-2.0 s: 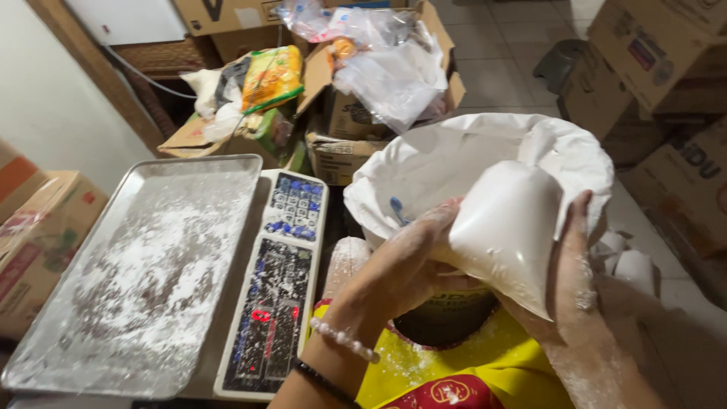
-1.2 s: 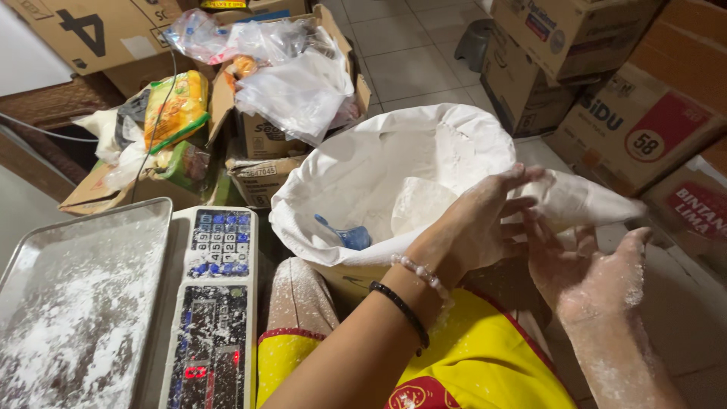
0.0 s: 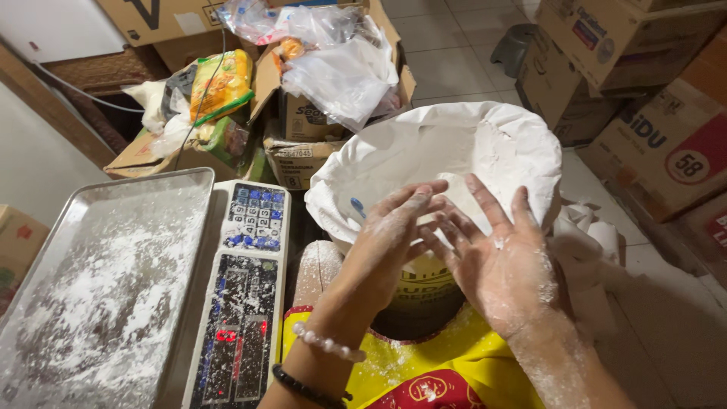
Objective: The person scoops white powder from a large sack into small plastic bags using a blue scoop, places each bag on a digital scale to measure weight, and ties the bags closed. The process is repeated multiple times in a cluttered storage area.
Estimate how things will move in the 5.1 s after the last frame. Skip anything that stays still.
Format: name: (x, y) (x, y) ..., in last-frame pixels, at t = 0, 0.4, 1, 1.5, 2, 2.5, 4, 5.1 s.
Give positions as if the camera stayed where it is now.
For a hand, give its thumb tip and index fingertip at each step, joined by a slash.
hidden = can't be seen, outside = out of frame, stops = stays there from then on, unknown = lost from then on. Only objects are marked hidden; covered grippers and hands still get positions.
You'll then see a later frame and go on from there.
clear open plastic bag: hidden hidden hidden outside outside outside (64, 342) (77, 315)
left hand: (427, 192)/(446, 189) (327, 223)/(346, 215) (180, 317)/(211, 306) outside outside outside outside (70, 348)/(75, 381)
right hand: (526, 190)/(464, 179) (398, 198)/(356, 197) (217, 278)/(195, 285) outside outside outside (65, 257)/(71, 219) (83, 296)/(59, 281)

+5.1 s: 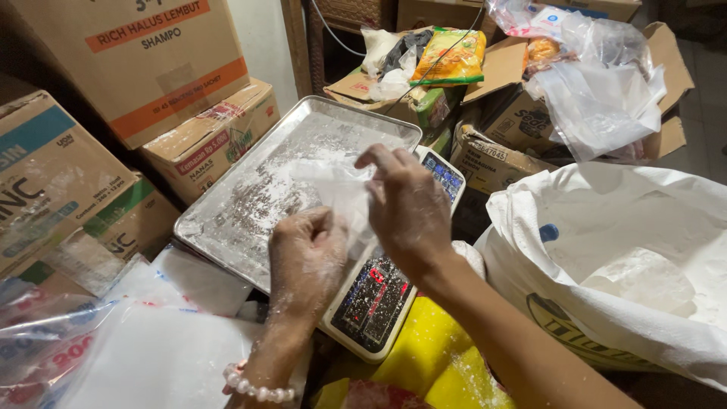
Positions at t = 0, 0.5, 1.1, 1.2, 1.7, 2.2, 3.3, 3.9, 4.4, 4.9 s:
clear open plastic bag: (335, 195) (323, 197) (351, 213) (363, 198) (393, 203) (434, 193) (493, 248) (520, 257) (539, 262) (549, 266)
small blue scoop: (549, 233) (549, 233) (549, 233) (549, 233) (549, 233) (549, 233) (549, 233) (571, 242) (592, 250) (563, 208)
left hand: (331, 218)/(328, 245) (292, 208)/(297, 206) (308, 187)/(345, 185) (305, 177)/(337, 169) (335, 168)/(380, 164) (446, 199)/(413, 165) (479, 264)/(502, 222) (489, 250)/(508, 208) (509, 257)/(532, 215) (524, 256)/(543, 218)
right hand: (365, 185)/(358, 165) (366, 197)/(359, 184) (377, 169)/(369, 183) (391, 171)/(381, 177) (450, 172)/(422, 173) (451, 217)/(457, 170) (498, 283)/(479, 231) (541, 224)/(540, 222) (624, 245)/(602, 235) (579, 195)/(572, 192)

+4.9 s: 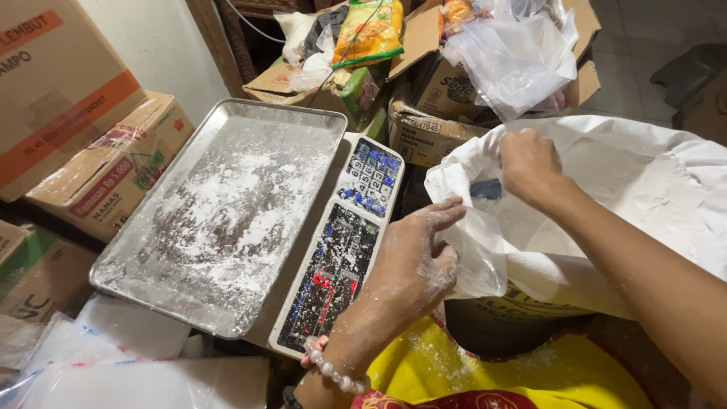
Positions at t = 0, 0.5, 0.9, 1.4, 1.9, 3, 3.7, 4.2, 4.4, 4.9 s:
clear open plastic bag: (475, 257) (484, 265) (492, 268) (465, 252) (556, 217) (560, 215) (543, 209) stops
small blue scoop: (488, 186) (540, 159) stops
large translucent white scoop: (580, 243) (580, 243) (569, 230) (547, 236) hidden (647, 196) (650, 208) (633, 198) (630, 194) (632, 189)
left hand: (446, 253)/(462, 206) (450, 259)/(470, 212) (459, 264)/(478, 219) (434, 264)/(455, 221) (508, 203)/(545, 150) (535, 202)/(536, 201) (540, 214)/(535, 212) (548, 221)/(539, 200) (550, 221)/(543, 181) (546, 217)/(541, 202)
right hand: (512, 163)/(505, 161) (535, 188)/(539, 158) (548, 234)/(561, 197) (525, 234)/(537, 209) (535, 212)/(535, 206) (694, 176)/(674, 177) (643, 165)/(652, 162) (597, 167)/(624, 145) (585, 165)/(612, 138) (577, 164)/(607, 128)

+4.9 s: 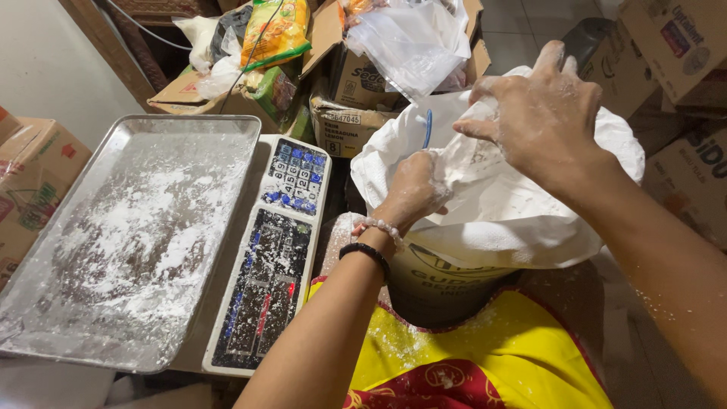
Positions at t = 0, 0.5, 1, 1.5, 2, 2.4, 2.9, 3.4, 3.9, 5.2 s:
clear open plastic bag: (444, 182) (441, 181) (440, 180) (442, 183) (442, 187) (436, 184) (439, 184) (432, 181) (428, 183) (434, 185)
large translucent white scoop: (477, 150) (481, 139) (503, 167) (490, 204) (487, 201) (504, 185) (522, 163) (512, 158) (480, 153) (502, 140)
left hand: (447, 188)/(442, 174) (430, 191)/(428, 160) (426, 193)/(425, 164) (430, 195)/(425, 163) (432, 197)/(427, 166) (431, 196)/(428, 166) (426, 193)/(426, 172) (428, 192)/(426, 166) (426, 192)/(426, 170) (424, 194)/(421, 179)
right hand: (456, 134)/(476, 98) (465, 124)/(486, 88) (487, 197)/(481, 162) (471, 217)/(475, 190) (493, 183)/(497, 176) (523, 157)/(525, 155) (562, 122)/(545, 134) (536, 108)/(533, 118) (466, 123)/(489, 97) (479, 129)/(505, 102)

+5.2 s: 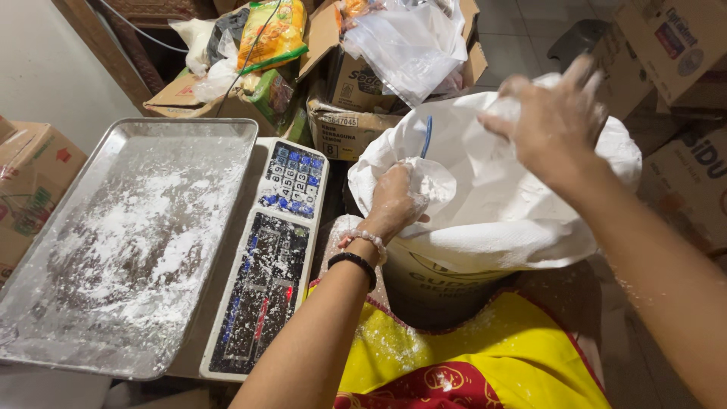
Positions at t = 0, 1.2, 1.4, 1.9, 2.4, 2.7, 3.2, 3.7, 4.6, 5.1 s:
clear open plastic bag: (432, 187) (442, 175) (442, 176) (435, 189) (439, 186) (440, 190) (438, 178) (435, 137) (250, 63) (88, 152)
large translucent white scoop: (500, 142) hidden hidden hidden hidden hidden hidden hidden (455, 211) (455, 211)
left hand: (422, 196)/(419, 182) (428, 132)/(423, 157) (438, 143)/(427, 148) (451, 156)/(432, 156) (438, 145)/(434, 140) (442, 151)/(447, 143) (437, 138)/(441, 136) (401, 69)/(445, 62) outside outside
right hand: (476, 132)/(503, 104) (471, 138)/(463, 145) (465, 142)/(457, 153) (459, 148)/(452, 163) (460, 153)/(459, 144) (471, 174)/(454, 163) (488, 152)/(469, 133) (493, 91)/(470, 66) outside (14, 53)/outside

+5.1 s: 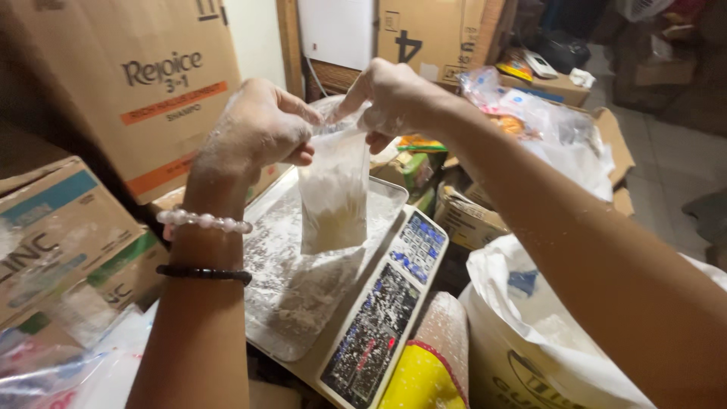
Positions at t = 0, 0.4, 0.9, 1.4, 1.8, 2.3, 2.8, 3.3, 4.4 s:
clear open plastic bag: (335, 182) (306, 188) (303, 194) (305, 194) (302, 184) stops
small blue scoop: (523, 282) (523, 282) (523, 282) (523, 282) (523, 282) (523, 282) (523, 282) (523, 282) (541, 292)
left hand: (305, 128)/(321, 121) (279, 152)/(286, 140) (270, 158)/(276, 149) (277, 146)/(276, 138) (297, 114)/(299, 106) (402, 152)/(408, 148) (532, 248)/(526, 230) (543, 283)/(547, 282) (529, 291)/(535, 284)
right hand: (366, 126)/(337, 111) (328, 119)/(296, 119) (326, 127)/(293, 126) (302, 129)/(295, 124) (310, 114)/(312, 105) (414, 152)/(411, 151) (531, 237)/(529, 228) (574, 264)/(576, 233) (574, 296)/(580, 304)

